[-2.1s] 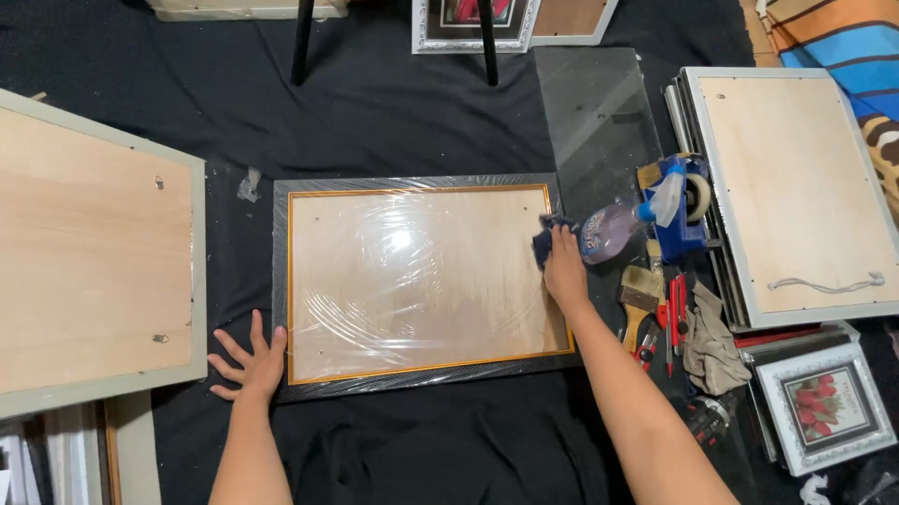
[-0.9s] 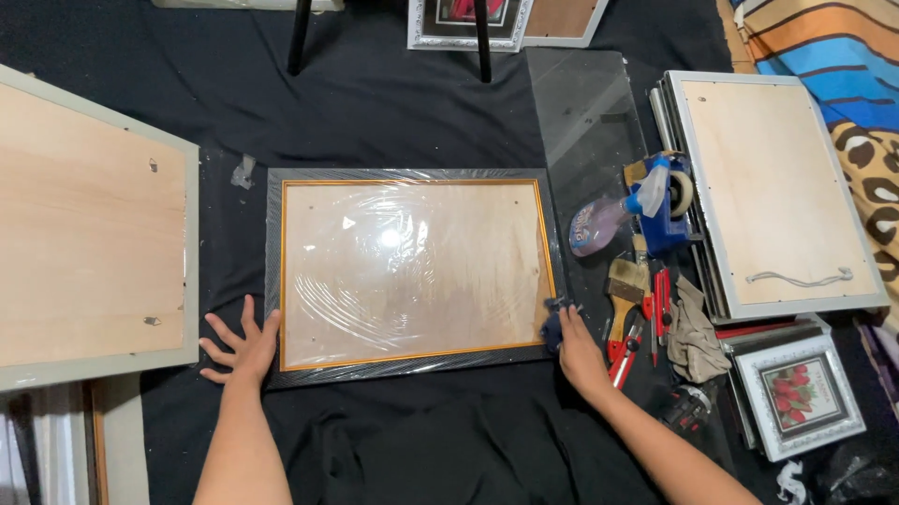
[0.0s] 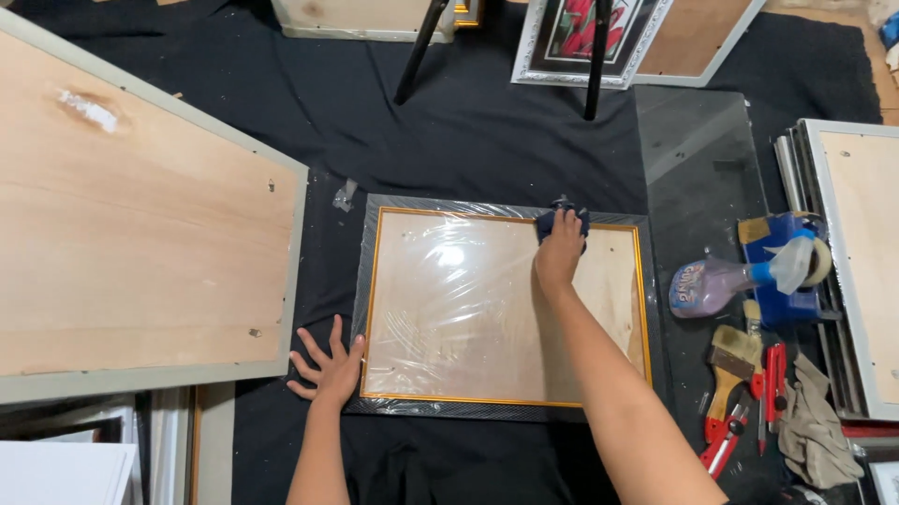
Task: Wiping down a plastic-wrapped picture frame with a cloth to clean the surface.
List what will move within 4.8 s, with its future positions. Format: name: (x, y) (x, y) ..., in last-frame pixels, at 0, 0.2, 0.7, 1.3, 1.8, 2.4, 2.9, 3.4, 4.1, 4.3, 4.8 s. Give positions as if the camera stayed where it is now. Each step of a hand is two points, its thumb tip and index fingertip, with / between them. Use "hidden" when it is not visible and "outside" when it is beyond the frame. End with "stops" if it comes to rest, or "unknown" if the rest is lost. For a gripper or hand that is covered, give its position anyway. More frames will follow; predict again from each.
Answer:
dark blue cloth: (562, 220) (507, 219) (380, 208) (582, 221) (570, 219) (378, 209) (550, 220) (629, 256) (627, 252) (621, 223) (636, 347)
right hand: (551, 237)/(560, 209) (498, 234)/(504, 207) (369, 222)/(366, 199) (580, 241)/(577, 213) (557, 231)/(568, 207) (376, 226)/(363, 200) (546, 236)/(544, 209) (625, 271)/(634, 245) (626, 269)/(634, 245) (618, 233)/(632, 212) (639, 368)/(639, 337)

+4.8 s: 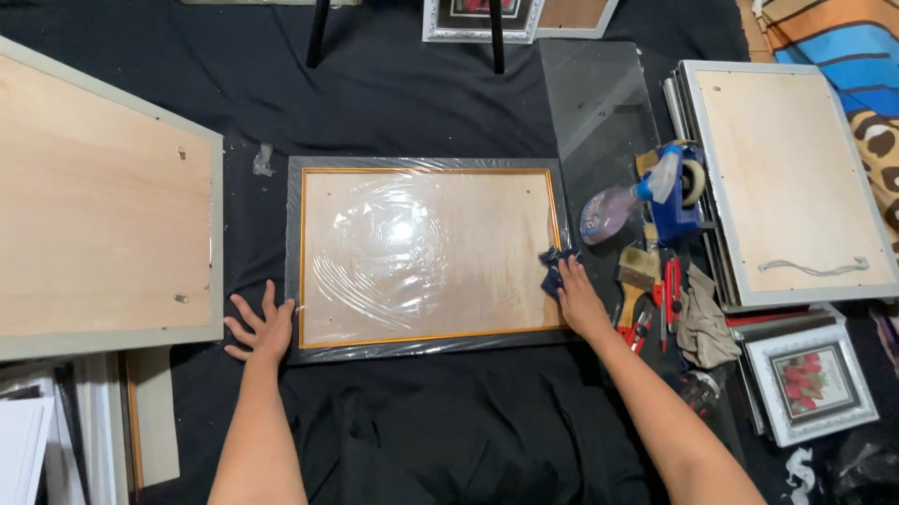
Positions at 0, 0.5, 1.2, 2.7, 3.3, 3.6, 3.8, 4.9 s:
dark blue cloth: (558, 268) (523, 326) (290, 342) (305, 327) (286, 189) (294, 285) (294, 193) (483, 302)
left hand: (290, 300)/(268, 284) (293, 339)/(281, 344) (241, 340)/(274, 342) (218, 315)/(256, 299) (225, 302)/(269, 292) (228, 302)/(273, 293) (221, 300)/(269, 290) (284, 301)/(280, 301)
right hand: (561, 286)/(560, 259) (532, 342)/(520, 330) (288, 370)/(275, 362) (303, 359)/(284, 349) (294, 199)/(282, 188) (302, 293)/(286, 286) (310, 189)/(299, 183) (493, 315)/(486, 298)

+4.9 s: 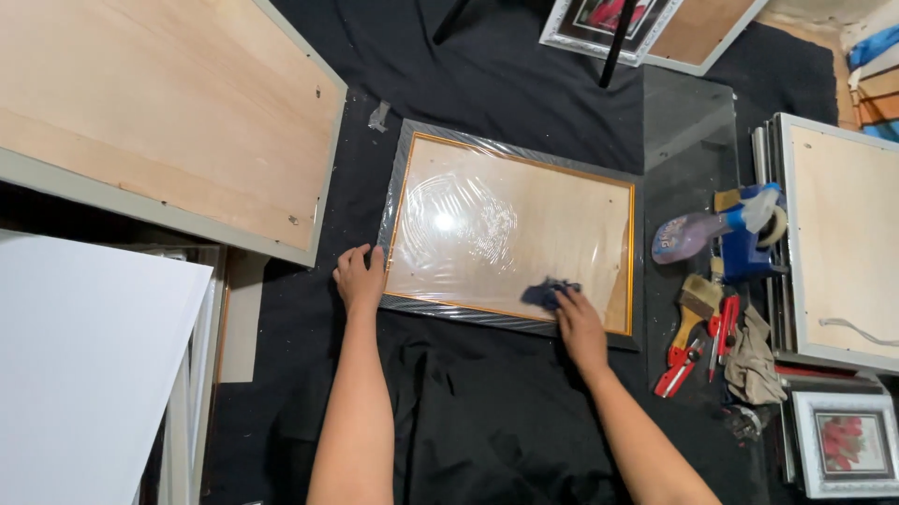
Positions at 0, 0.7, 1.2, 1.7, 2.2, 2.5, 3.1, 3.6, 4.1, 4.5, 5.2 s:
dark blue cloth: (551, 295) (409, 238) (609, 255) (447, 210) (541, 201) (607, 212) (424, 146) (591, 189) (600, 283) (608, 325) (608, 198)
left hand: (379, 248)/(369, 248) (379, 252)/(371, 236) (382, 253)/(369, 236) (387, 255)/(372, 238) (385, 254)/(371, 238) (386, 250)/(370, 236) (388, 252)/(372, 236) (384, 254)/(367, 239) (380, 253)/(364, 237) (588, 329)/(602, 310) (614, 198)/(620, 193)
right hand: (558, 308)/(555, 291) (402, 256)/(406, 233) (613, 274)/(621, 257) (440, 232)/(445, 207) (538, 216)/(539, 194) (598, 224)/(615, 208) (427, 158)/(418, 143) (594, 202)/(589, 186) (603, 310)/(598, 282) (662, 303)/(663, 286) (640, 299)/(647, 286)

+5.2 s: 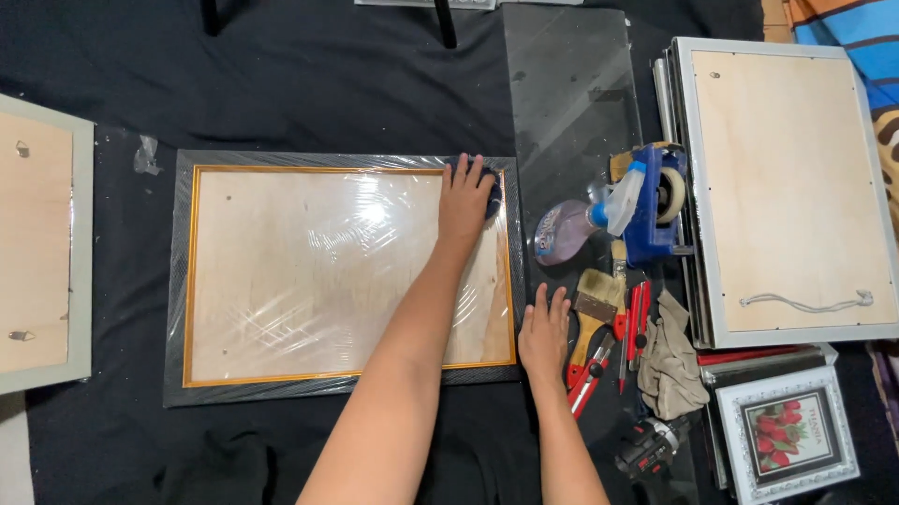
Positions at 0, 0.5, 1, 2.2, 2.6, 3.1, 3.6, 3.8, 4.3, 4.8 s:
dark blue cloth: (479, 188) (461, 352) (433, 179) (391, 304) (357, 259) (348, 237) (302, 277) (297, 184) (278, 356) (251, 185)
left hand: (486, 188)/(492, 179) (460, 366)/(473, 355) (454, 199)/(449, 185) (397, 332)/(410, 310) (352, 276)/(368, 255) (355, 256)/(363, 238) (293, 301)/(305, 272) (289, 205)/(299, 172) (257, 382)/(292, 359) (239, 196)/(249, 172)
right hand: (533, 306)/(543, 285) (535, 302)/(544, 277) (526, 302)/(528, 276) (531, 301)/(532, 276) (533, 302)/(534, 277) (532, 301)/(532, 276) (527, 293)/(534, 266) stops

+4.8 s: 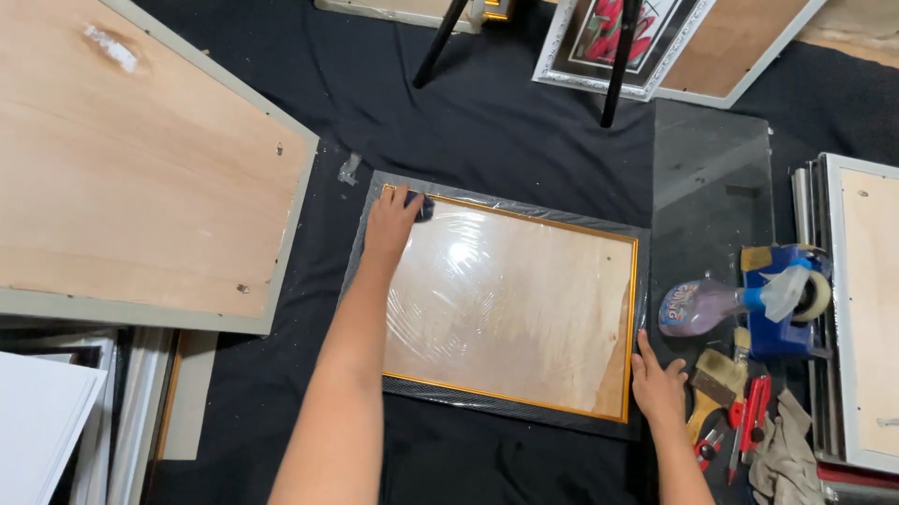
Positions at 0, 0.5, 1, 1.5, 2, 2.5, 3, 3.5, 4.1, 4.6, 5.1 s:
dark blue cloth: (416, 206) (390, 309) (382, 305) (449, 202) (632, 256) (389, 228) (571, 273) (554, 289) (416, 300) (641, 340) (487, 299)
left hand: (403, 213)/(419, 195) (368, 322)/(391, 300) (360, 319)/(380, 291) (455, 214)/(449, 194) (648, 271)/(648, 249) (386, 238)/(388, 218) (574, 296)/(582, 270) (553, 305)/(558, 301) (432, 325)/(432, 304) (643, 358)/(654, 350) (482, 316)/(489, 309)
right hand: (637, 352)/(645, 332) (640, 354)/(646, 332) (642, 355)/(648, 332) (634, 357)/(646, 334) (631, 360)/(646, 336) (639, 359)/(652, 336) (636, 359)/(641, 336) (642, 364)/(645, 339) (640, 373)/(639, 349) (630, 397)/(629, 369) (630, 394)/(632, 363)

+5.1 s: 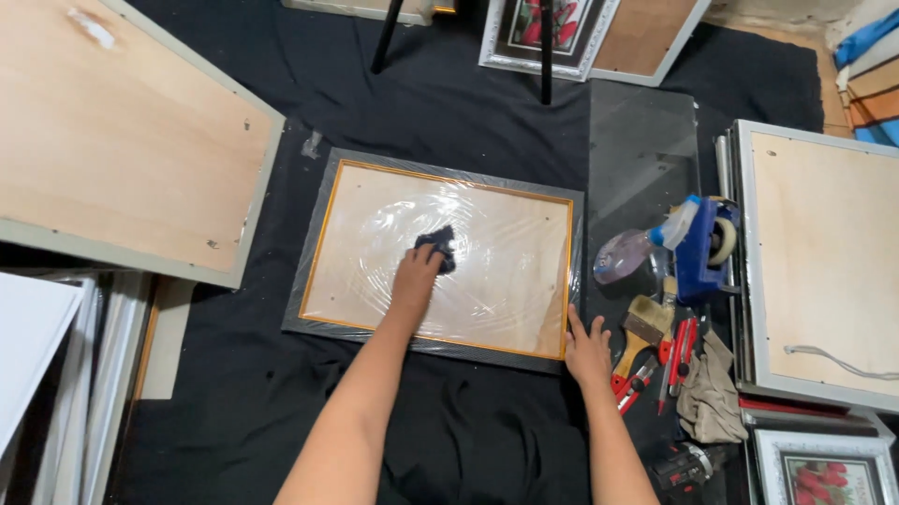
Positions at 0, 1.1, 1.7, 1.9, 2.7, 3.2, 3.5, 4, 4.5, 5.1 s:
dark blue cloth: (437, 248) (543, 327) (333, 298) (332, 289) (525, 333) (395, 327) (522, 340) (497, 322) (487, 312) (399, 311)
left hand: (433, 263)/(439, 257) (535, 342)/(543, 338) (304, 292)/(318, 286) (277, 296)/(276, 290) (296, 310)/(290, 305) (311, 305)/(309, 319) (304, 304)/(295, 311) (280, 305)/(285, 303) (308, 293)/(329, 297) (301, 289)/(327, 292)
right hand: (569, 331)/(572, 305) (587, 338)/(604, 310) (466, 310)/(466, 284) (328, 311)/(315, 284) (506, 341)/(512, 326) (388, 356)/(373, 345) (511, 365)/(504, 343) (490, 341)/(468, 328) (484, 343)/(462, 317) (375, 343)/(364, 317)

